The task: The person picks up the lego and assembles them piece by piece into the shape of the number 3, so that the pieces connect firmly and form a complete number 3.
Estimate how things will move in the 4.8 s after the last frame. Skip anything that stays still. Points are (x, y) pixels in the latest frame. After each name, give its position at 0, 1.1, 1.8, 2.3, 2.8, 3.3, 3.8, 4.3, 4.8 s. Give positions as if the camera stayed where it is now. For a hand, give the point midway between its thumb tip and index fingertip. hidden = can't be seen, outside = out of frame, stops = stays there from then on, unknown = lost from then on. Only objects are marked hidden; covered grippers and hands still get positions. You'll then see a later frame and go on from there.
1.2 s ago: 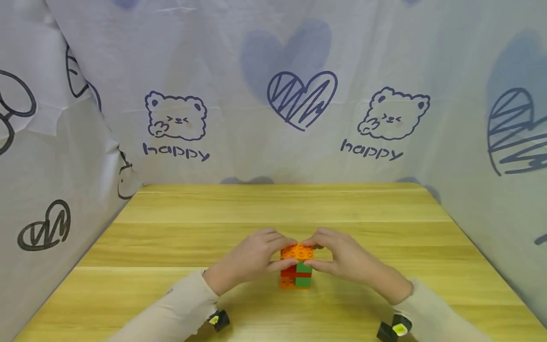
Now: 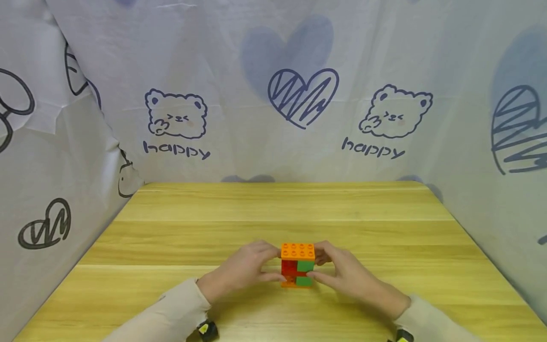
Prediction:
orange, green and red lego assembly: (297, 267) (297, 263) (298, 256) (298, 250) stops
left hand: (283, 264) (283, 262) (287, 250) (288, 246) stops
right hand: (303, 258) (303, 254) (304, 239) (304, 233) stops

